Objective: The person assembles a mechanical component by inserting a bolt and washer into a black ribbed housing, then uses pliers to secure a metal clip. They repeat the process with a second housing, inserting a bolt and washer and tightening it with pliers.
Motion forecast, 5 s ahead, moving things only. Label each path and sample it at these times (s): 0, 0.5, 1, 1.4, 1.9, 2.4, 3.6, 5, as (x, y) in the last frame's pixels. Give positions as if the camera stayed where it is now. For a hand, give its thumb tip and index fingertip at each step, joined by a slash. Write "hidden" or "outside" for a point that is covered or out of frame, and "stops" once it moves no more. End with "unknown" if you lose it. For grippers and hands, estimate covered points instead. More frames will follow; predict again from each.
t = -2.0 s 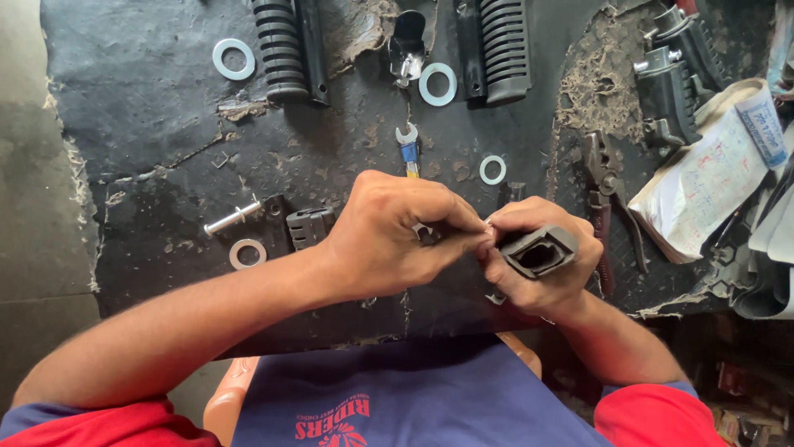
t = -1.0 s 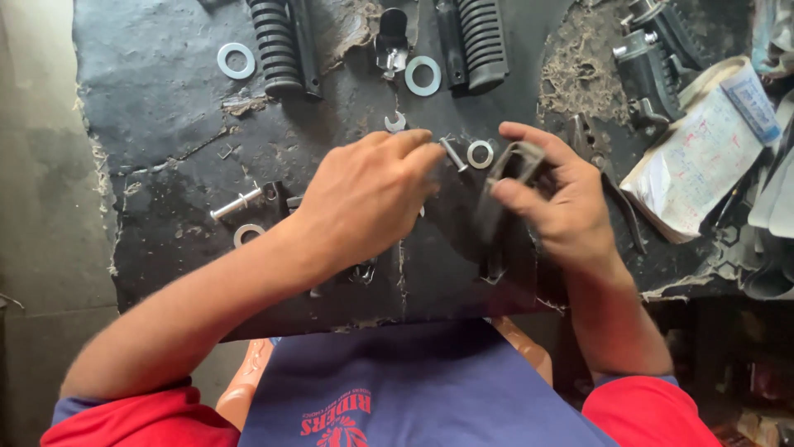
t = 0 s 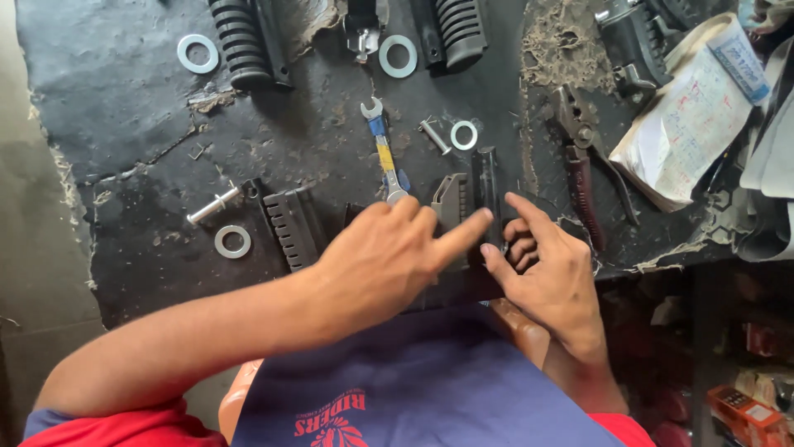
grey ribbed rubber sleeve: (450, 211) (481, 219) (466, 230) (466, 230) (448, 215) (434, 207) stops
black metal footrest bar: (488, 199) (512, 190) (481, 221) (508, 198) (479, 205) (469, 216) stops
silver clevis pin: (434, 137) (434, 137) (434, 137) (434, 137) (434, 137) (443, 147) (415, 143) (415, 143)
assembled ribbed footrest: (631, 47) (631, 47) (631, 47) (631, 47) (631, 47) (631, 47) (633, 51) (603, 52)
left hand: (435, 275)/(474, 209) (443, 267)/(471, 213) (436, 247)/(425, 229) (445, 278)/(491, 250) (431, 259)/(456, 215) (411, 180)/(430, 149) unknown
right hand: (485, 248)/(509, 195) (518, 224)/(527, 192) (488, 270)/(505, 250) (511, 231)/(522, 212) (482, 242)/(492, 217) (481, 170)/(472, 142) (646, 89)/(635, 72) (633, 76)/(618, 21)

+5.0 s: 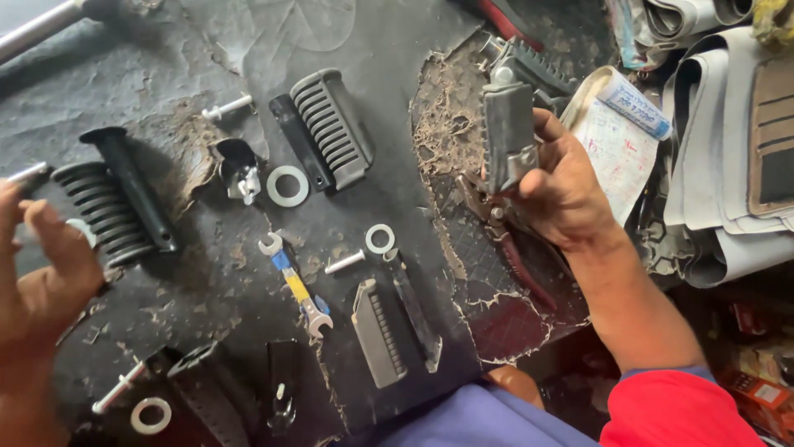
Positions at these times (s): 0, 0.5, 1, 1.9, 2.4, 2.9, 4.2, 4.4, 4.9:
assembled ribbed footrest: (509, 130) (480, 134) (509, 134) (466, 267) (466, 277) (433, 267) (470, 318) (468, 321) (476, 338)
red-handled pliers: (501, 238) (501, 238) (501, 238) (529, 246) (722, 106) (620, 80) (712, 180) stops
right hand: (533, 179)/(509, 114) (465, 184)/(501, 117) (482, 190)/(530, 110) (529, 275)/(544, 226) (724, 131)/(706, 102) (612, 132)/(640, 104) (507, 267)/(491, 227) (467, 265)/(465, 255) (493, 254)/(472, 269)

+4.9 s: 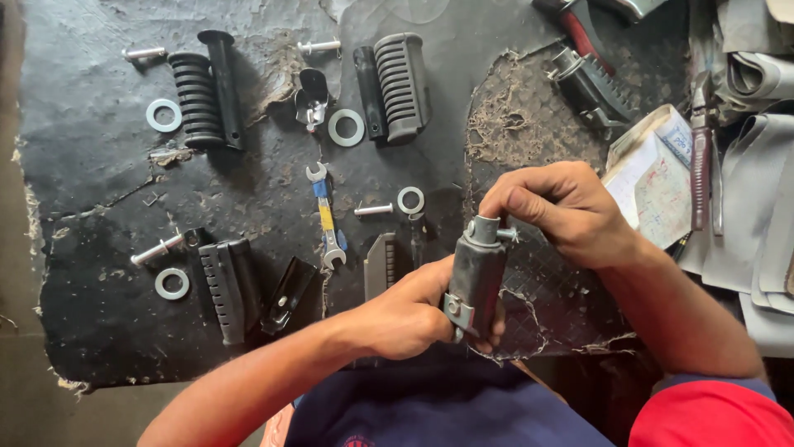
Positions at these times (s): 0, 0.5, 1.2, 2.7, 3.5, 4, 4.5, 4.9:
assembled ribbed footrest: (476, 279) (475, 272) (473, 259) (482, 271) (479, 273) (478, 272) (454, 292) (449, 305)
assembled ribbed footrest: (593, 93) (600, 81) (576, 191) (642, 77) stops
left hand: (464, 339)/(497, 296) (472, 328)/(498, 291) (456, 317)/(495, 269) (461, 328)/(516, 280) (469, 326)/(500, 273) (490, 295)/(488, 239) (449, 249)/(470, 251) (451, 242)/(470, 262)
right hand: (510, 197)/(489, 214) (572, 102)/(591, 76) (544, 191)/(596, 162) (513, 220)/(498, 207) (519, 229)/(505, 204) (518, 255)/(508, 237) (493, 258)/(485, 244) (495, 256)/(503, 248)

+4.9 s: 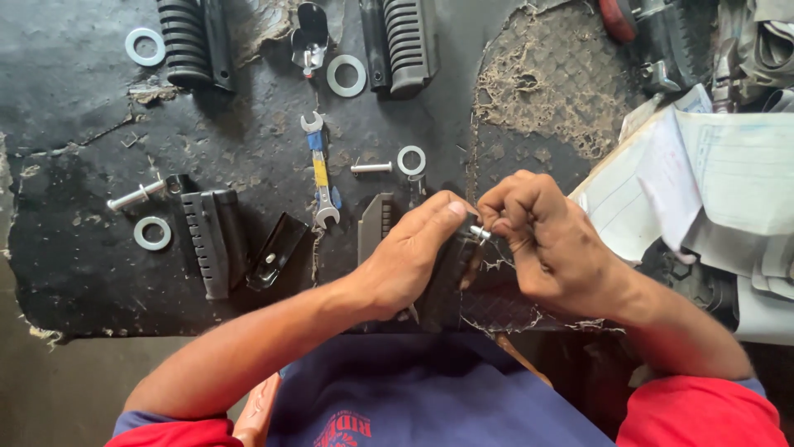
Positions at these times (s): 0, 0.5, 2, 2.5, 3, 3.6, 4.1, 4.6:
assembled ribbed footrest: (449, 271) (439, 272) (441, 261) (437, 254) (438, 247) (443, 265) (445, 266) (455, 273)
red-handled pliers: (723, 82) (723, 82) (723, 82) (723, 82) (744, 96) outside (565, 265) (543, 254)
left hand: (457, 204)/(474, 228) (466, 234)/(477, 227) (468, 216)/(472, 213) (457, 210)/(463, 203) (448, 183)/(457, 185) (456, 195)/(468, 196) (455, 209)/(462, 210) (466, 223)/(484, 183)
right hand: (503, 222)/(514, 213) (786, 146)/outside (736, 233)/(746, 246) (648, 212)/(678, 195) (700, 131)/(747, 148) (709, 272)/(692, 262) (561, 292)/(552, 257) (558, 288)/(550, 263)

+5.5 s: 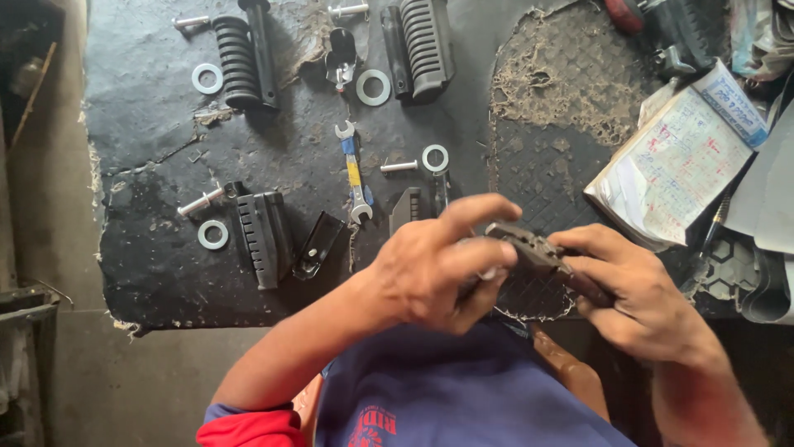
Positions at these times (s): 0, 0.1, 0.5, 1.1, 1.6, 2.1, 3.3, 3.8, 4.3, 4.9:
assembled ribbed footrest: (471, 283) (471, 260) (477, 266) (465, 253) (460, 242) (462, 246) (458, 248) (464, 249) (463, 256) (455, 242)
red-handled pliers: (550, 261) (555, 261) (573, 265) (550, 275) (533, 261) (549, 259) (550, 262) (558, 264) (556, 268) (549, 230)
left hand: (491, 266)/(498, 234) (493, 264)/(505, 249) (490, 259)/(500, 274) (484, 274)/(490, 213) (482, 258)/(479, 235) (493, 255)/(474, 205) (487, 258)/(476, 235) (484, 262)/(479, 236) (479, 268)/(476, 241) (478, 258)/(471, 238)
right hand: (581, 297)/(557, 257) (589, 311)/(564, 265) (605, 294)/(602, 269) (574, 294)/(566, 283) (553, 294)/(532, 262) (573, 287)/(567, 256) (561, 284)/(558, 245) (587, 262)/(578, 234) (595, 270)/(587, 247) (590, 258)/(585, 236)

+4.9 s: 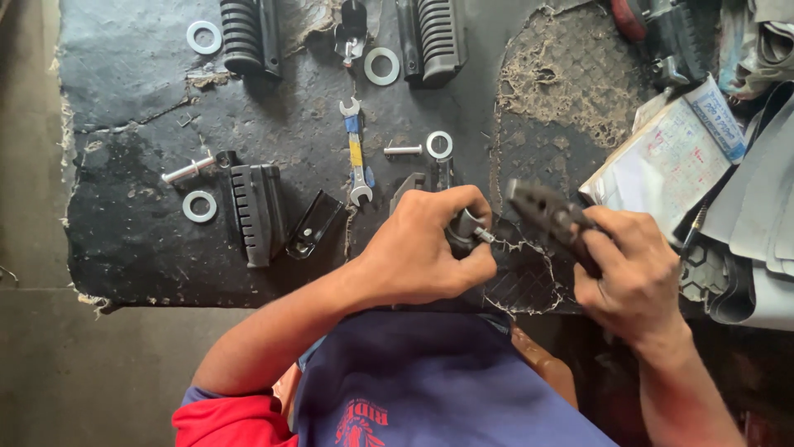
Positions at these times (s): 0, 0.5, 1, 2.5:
assembled ribbed footrest: (464, 232) (450, 257) (446, 241) (451, 215)
red-handled pliers: (561, 223) (570, 185) stops
left hand: (487, 249)/(479, 229) (481, 205)/(486, 222) (466, 191)/(464, 201) (491, 161)/(488, 163)
right hand: (587, 257)/(584, 235) (546, 227)/(552, 210) (478, 220)/(470, 215) (579, 135)/(586, 126)

